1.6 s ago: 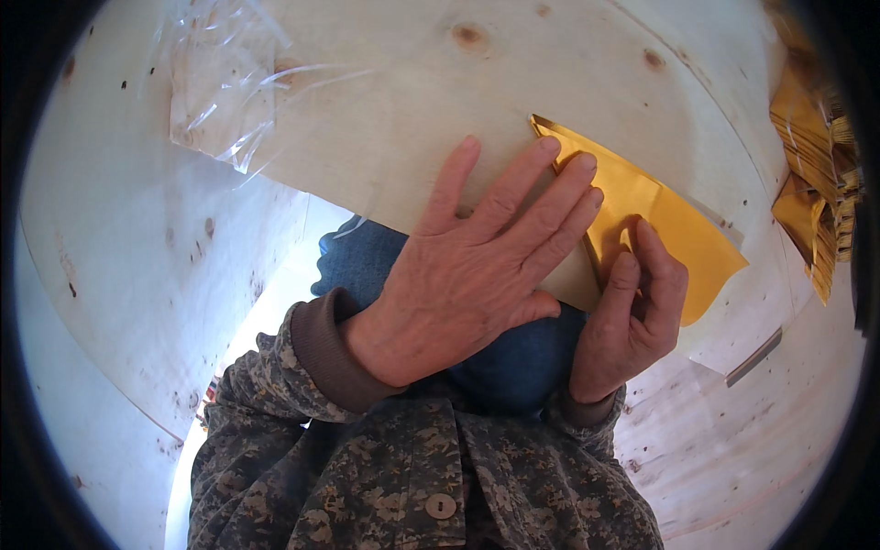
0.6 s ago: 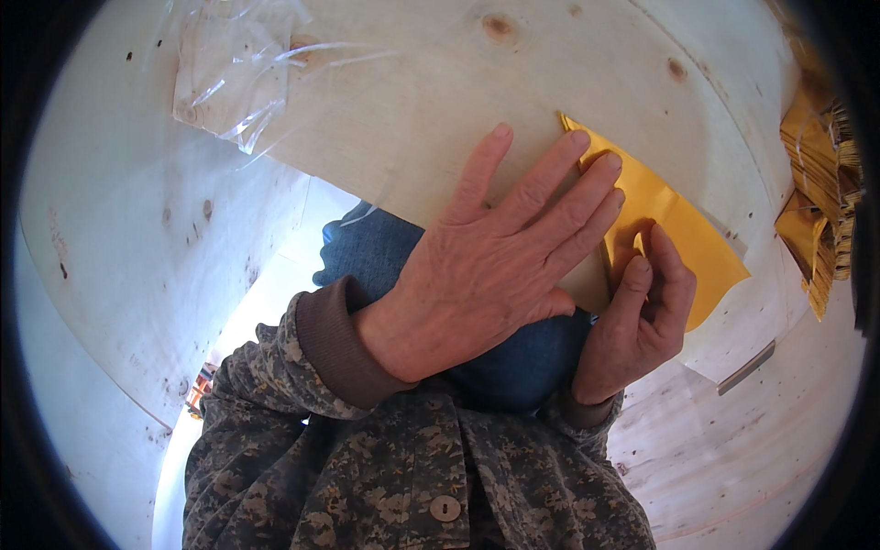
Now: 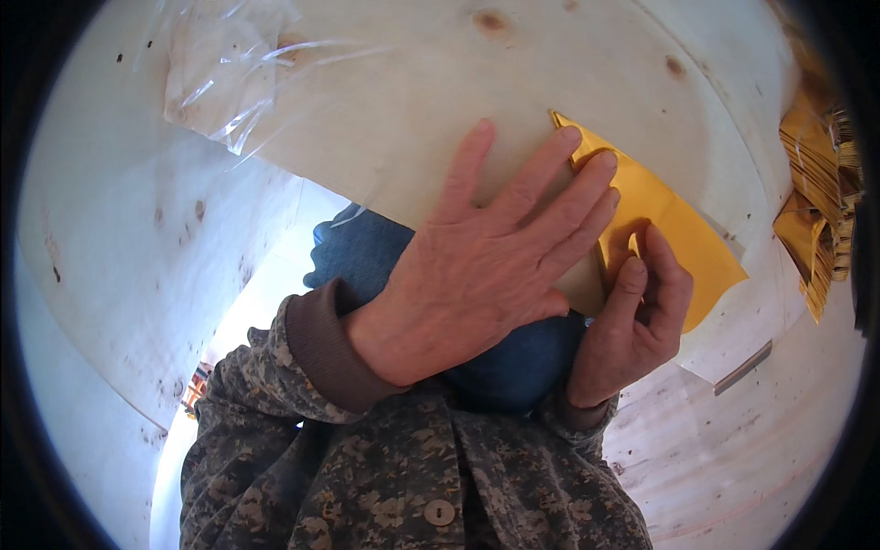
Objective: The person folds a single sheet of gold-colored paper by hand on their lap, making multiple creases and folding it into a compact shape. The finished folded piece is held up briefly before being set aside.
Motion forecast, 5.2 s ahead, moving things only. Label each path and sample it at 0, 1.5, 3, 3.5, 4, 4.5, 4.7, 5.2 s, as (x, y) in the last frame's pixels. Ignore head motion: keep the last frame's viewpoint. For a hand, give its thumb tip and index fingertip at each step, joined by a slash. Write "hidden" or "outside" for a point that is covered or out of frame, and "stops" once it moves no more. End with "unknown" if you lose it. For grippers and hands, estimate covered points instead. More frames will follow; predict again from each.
left hand: (555, 308)/(599, 197) (565, 297)/(593, 194) (558, 297)/(594, 191) (563, 297)/(591, 191) (554, 305)/(591, 185) (527, 266)/(598, 173) (521, 241)/(602, 163) (534, 219)/(609, 153)
right hand: (638, 258)/(653, 227) (630, 256)/(648, 226) (630, 254)/(648, 224) (636, 254)/(649, 223) (629, 247)/(645, 220) (633, 232)/(651, 208) (611, 262)/(654, 233) (536, 231)/(603, 192)

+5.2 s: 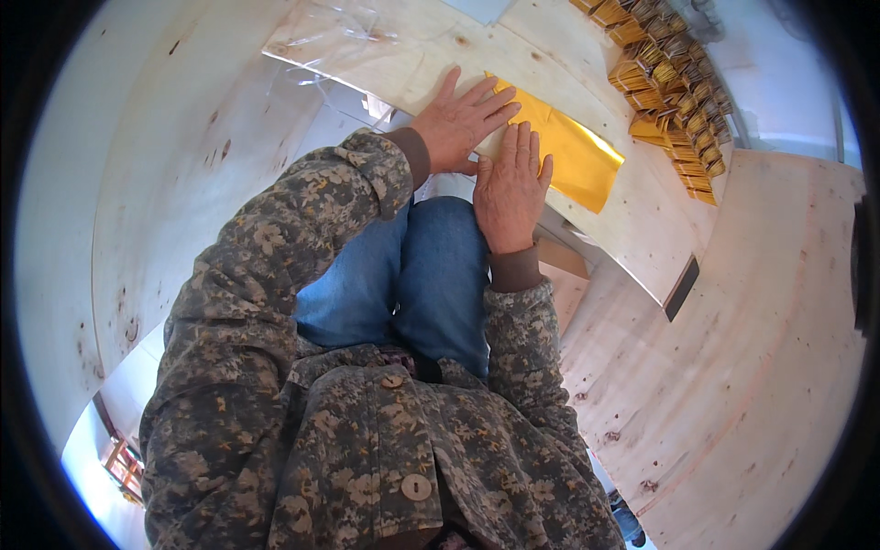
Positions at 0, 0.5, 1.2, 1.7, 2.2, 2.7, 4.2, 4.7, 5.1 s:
left hand: (478, 163)/(514, 106) (478, 151)/(518, 105) (470, 137)/(514, 99) (468, 134)/(501, 79) (463, 169)/(518, 122) (463, 172)/(521, 134) (500, 144)/(499, 85) (501, 143)/(499, 81) (500, 135)/(484, 123)
right hand: (482, 160)/(515, 125) (473, 151)/(517, 122) (481, 164)/(517, 124) (478, 165)/(513, 122) (505, 168)/(528, 128) (518, 196)/(533, 155) (500, 188)/(517, 145) stops

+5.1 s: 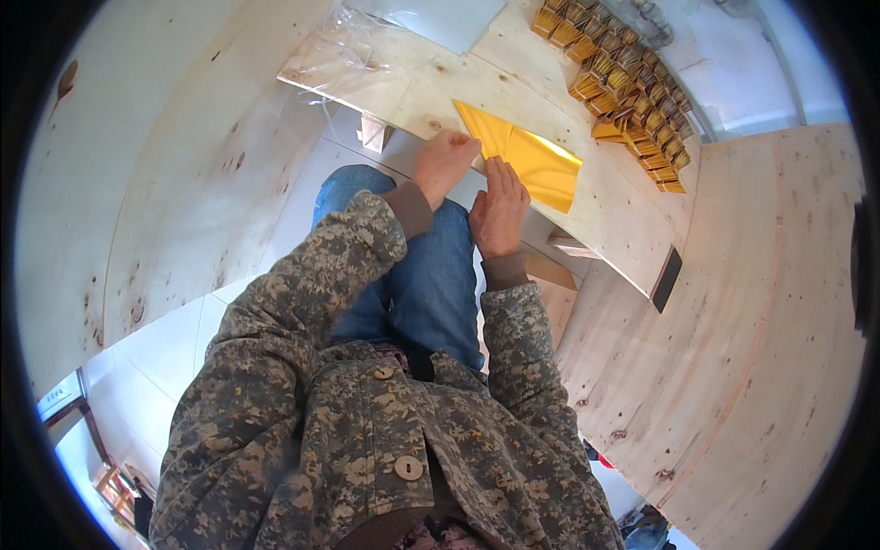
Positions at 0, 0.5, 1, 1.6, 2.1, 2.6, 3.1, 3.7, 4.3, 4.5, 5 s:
gold foil paper sheet: (520, 153) (519, 163) (545, 141) (542, 138) (523, 137) (523, 148) stops
left hand: (478, 147)/(464, 140) (496, 154)/(502, 163) (524, 114)/(525, 110) (536, 148)/(549, 81) (499, 164)/(530, 146) (469, 144)/(477, 145) (469, 156)/(472, 156) (478, 145)/(477, 137) (487, 135)/(481, 131) (488, 134)/(484, 129) (485, 124)/(486, 114)
right hand: (485, 192)/(494, 157) (492, 186)/(501, 154) (589, 145)/(619, 125) (573, 158)/(567, 158) (548, 160)/(540, 157) (554, 169)/(541, 168) (517, 192)/(529, 179) (500, 149)/(500, 151) (507, 148)/(506, 150) (509, 148)/(508, 152) (514, 149)/(513, 154)

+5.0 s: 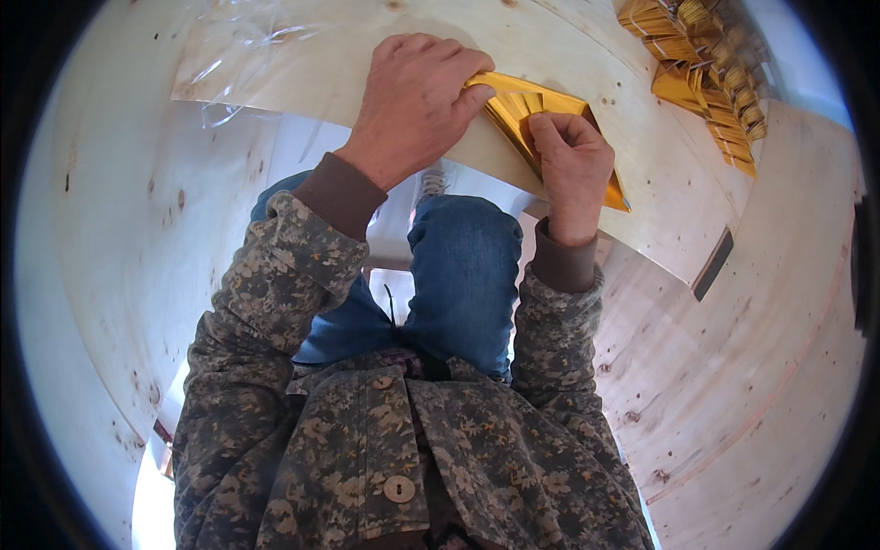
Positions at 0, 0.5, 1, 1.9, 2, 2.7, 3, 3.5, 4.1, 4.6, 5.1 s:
left hand: (483, 86)/(483, 68) (477, 93)/(487, 70) (481, 194)/(511, 127) (473, 209)/(510, 129) (473, 210)/(510, 129) (477, 212)/(512, 128) (475, 210)/(512, 127) stops
right hand: (535, 115)/(533, 119) (544, 118)/(546, 125) (547, 122)/(547, 127) (551, 123)/(566, 121) stops

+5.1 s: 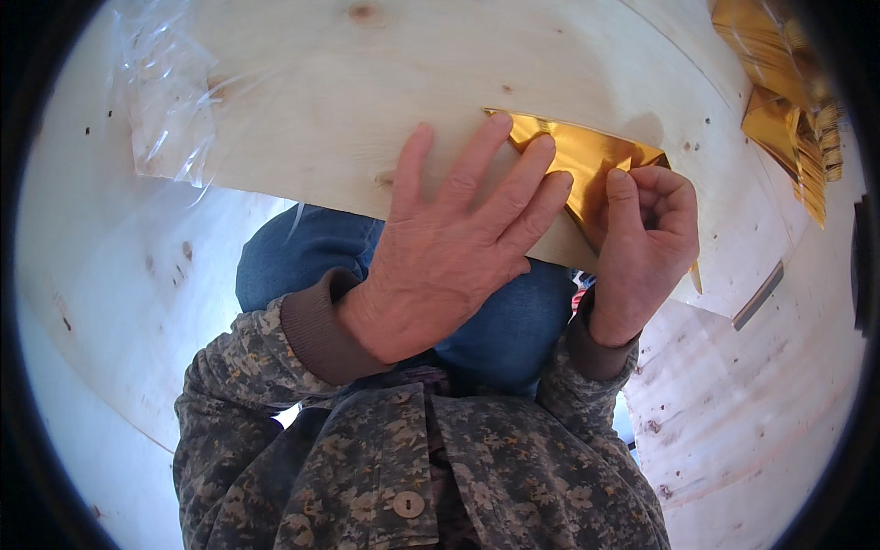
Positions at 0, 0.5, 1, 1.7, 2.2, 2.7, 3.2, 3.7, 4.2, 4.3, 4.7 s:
gold foil paper sheet: (588, 164) (588, 163) (588, 162) (587, 163) (589, 161) (590, 161) (589, 162) (588, 162) (594, 161) (594, 156) (614, 171)
left hand: (501, 268)/(561, 181) (501, 268)/(562, 181) (502, 268)/(559, 182) (503, 266)/(557, 181) (501, 265)/(559, 181) (502, 266)/(562, 180) (504, 265)/(558, 180) (502, 262)/(560, 179) (495, 237)/(558, 168) (494, 226)/(557, 163) (496, 201)/(554, 146)
right hand: (618, 168)/(631, 174) (618, 168)/(629, 173) (620, 167)/(631, 172) (616, 166)/(628, 175) (617, 167)/(627, 172) (620, 166)/(630, 172) (617, 165)/(629, 171) (619, 163)/(629, 170) (617, 153)/(625, 156) (615, 148)/(624, 151) (621, 177)/(641, 185)

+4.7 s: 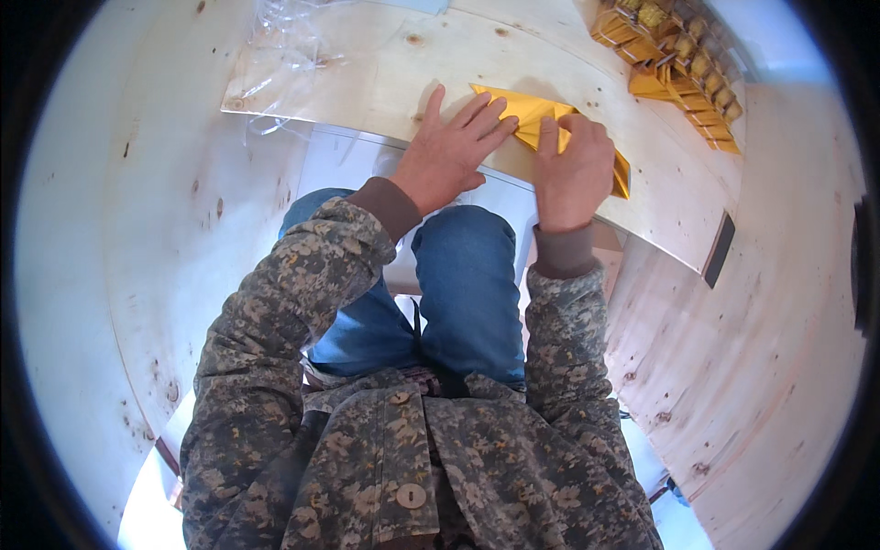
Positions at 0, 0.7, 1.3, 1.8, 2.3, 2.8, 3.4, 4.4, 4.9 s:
left hand: (477, 176)/(510, 124) (482, 152)/(503, 114) (473, 154)/(511, 113) (481, 157)/(519, 111) (501, 188)/(524, 124) (469, 145)/(487, 82) (525, 155)/(542, 109) (531, 156)/(539, 108) (530, 147)/(533, 93)
right hand: (548, 119)/(563, 125) (442, 144)/(514, 119) (501, 187)/(536, 149) (515, 190)/(534, 144) (523, 192)/(534, 145) (528, 193)/(535, 144) (523, 187)/(532, 146) (609, 149)/(612, 151) (594, 155)/(606, 155)

